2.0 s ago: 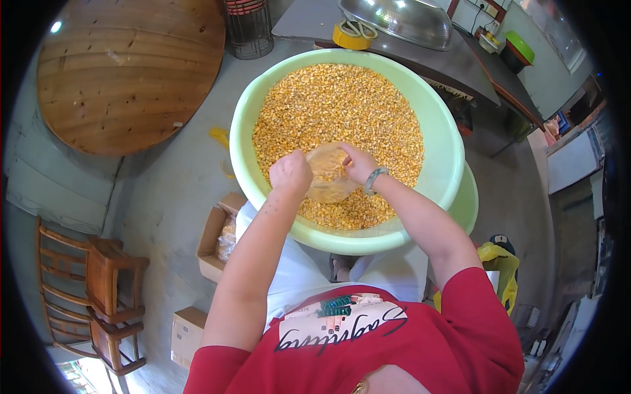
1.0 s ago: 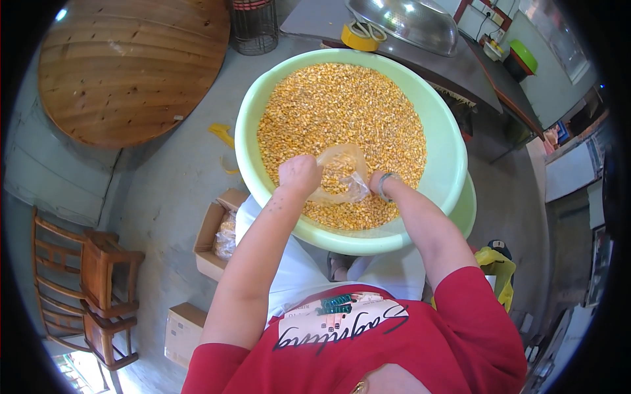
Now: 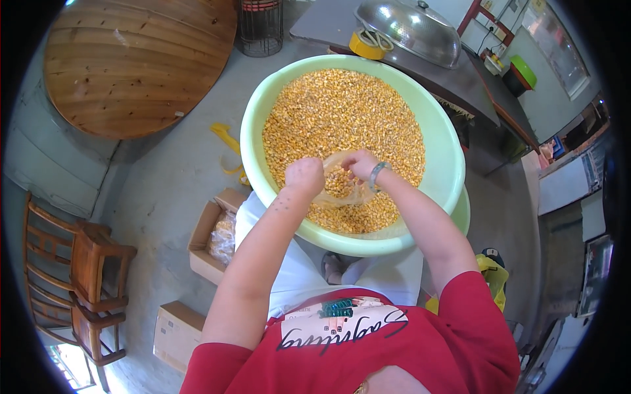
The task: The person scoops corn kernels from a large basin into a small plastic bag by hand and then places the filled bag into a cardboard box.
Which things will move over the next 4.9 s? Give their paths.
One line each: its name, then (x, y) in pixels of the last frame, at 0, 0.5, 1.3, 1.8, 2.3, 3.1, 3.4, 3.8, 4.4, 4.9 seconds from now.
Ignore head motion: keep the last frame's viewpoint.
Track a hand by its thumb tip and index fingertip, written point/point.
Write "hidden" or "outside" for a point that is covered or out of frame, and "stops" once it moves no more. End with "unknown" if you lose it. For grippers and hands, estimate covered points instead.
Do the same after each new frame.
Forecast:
small clear plastic bag of corn: (339, 180) (339, 180) (341, 185) (335, 194) (337, 185) (335, 191) (340, 188) (337, 191) (338, 186) (343, 185)
left hand: (319, 173)/(315, 172) (312, 178)/(310, 175) (317, 188)/(307, 178) (313, 186)/(306, 177) (307, 185)/(303, 179) (311, 187)/(303, 181) (320, 183)/(308, 177) (315, 178)/(310, 175) (315, 179)/(312, 177) (322, 175)/(310, 177)
right hand: (350, 165)/(344, 169) (359, 181)/(365, 180) (360, 184)/(365, 187) (318, 179)/(324, 183) (362, 155)/(355, 157) (349, 198)/(357, 196) (373, 157)/(375, 164) (335, 178)/(340, 185) (352, 176)/(349, 178) (372, 186)/(376, 184)

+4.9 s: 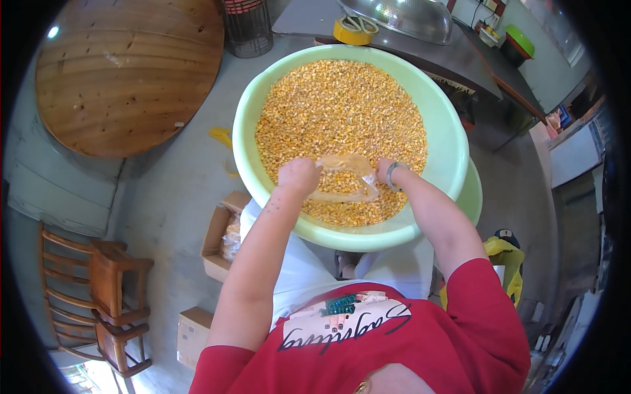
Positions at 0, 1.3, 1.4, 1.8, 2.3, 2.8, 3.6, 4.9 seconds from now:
small clear plastic bag of corn: (343, 178) (338, 189) (335, 192) (335, 191) (334, 183) (335, 183) (336, 189) (340, 187)
left hand: (320, 171)/(309, 173) (306, 177)/(302, 173) (308, 179)/(303, 174) (300, 182)/(299, 178) (304, 179)/(302, 172) (308, 182)/(305, 175) (309, 179)/(308, 175) (302, 182)/(303, 171)
right hand: (375, 175)/(380, 172) (313, 177)/(325, 183) (311, 172)/(320, 178) (319, 164)/(312, 169) (361, 174)/(367, 174) (353, 179)/(357, 182) (318, 176)/(327, 181) (377, 185)/(375, 182)

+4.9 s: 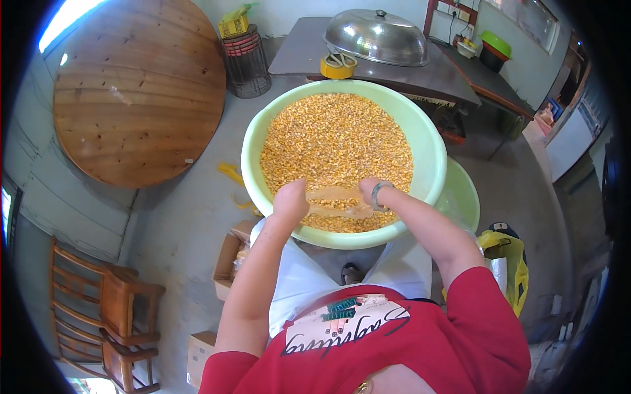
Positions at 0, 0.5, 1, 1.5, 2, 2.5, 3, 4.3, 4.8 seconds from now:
small clear plastic bag of corn: (335, 202) (341, 195) (336, 206) (339, 214) stops
left hand: (302, 198)/(302, 190) (324, 190)/(323, 179) (340, 190)/(340, 176) (344, 199)/(339, 201) (322, 195)/(323, 185) (343, 179)/(349, 169) (341, 208)/(345, 182) (321, 191)/(319, 192) (319, 188)/(318, 189)
right hand: (369, 198)/(368, 196) (361, 177)/(358, 176) (348, 184)/(346, 186) (344, 202)/(333, 188) (334, 187)/(333, 196) (336, 207)/(333, 212) (341, 185)/(340, 193) (345, 198)/(343, 196) (348, 194)/(349, 195)

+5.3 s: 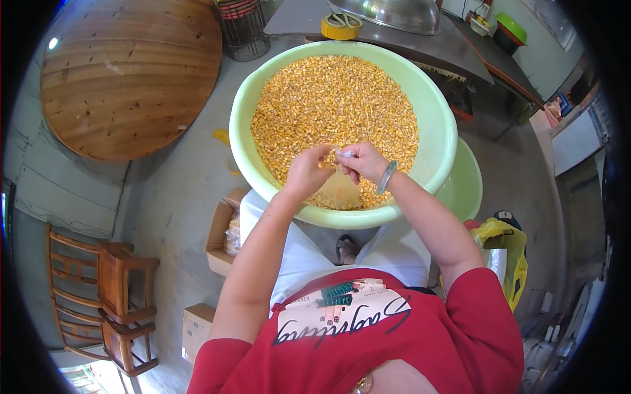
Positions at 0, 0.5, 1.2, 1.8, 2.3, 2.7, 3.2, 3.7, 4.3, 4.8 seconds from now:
small clear plastic bag of corn: (337, 188) (336, 193) (300, 152) (199, 228) (225, 246) (228, 241) (237, 242) stops
left hand: (330, 167)/(328, 162) (340, 183)/(342, 173) (300, 134)/(300, 137) (193, 216)/(194, 215) (220, 241)/(220, 240) (227, 231)/(227, 232) (246, 231)/(245, 232) (247, 236)/(249, 243) (251, 236)/(245, 238) (245, 244)/(241, 239)
right hand: (337, 159)/(343, 169) (338, 155)/(343, 165) (368, 123)/(361, 122) (363, 132)/(357, 131) (365, 143)/(361, 144) (367, 150)/(364, 151) (367, 156)/(364, 157) (365, 161)/(361, 160) (365, 167)/(362, 165) (364, 167)/(362, 168)

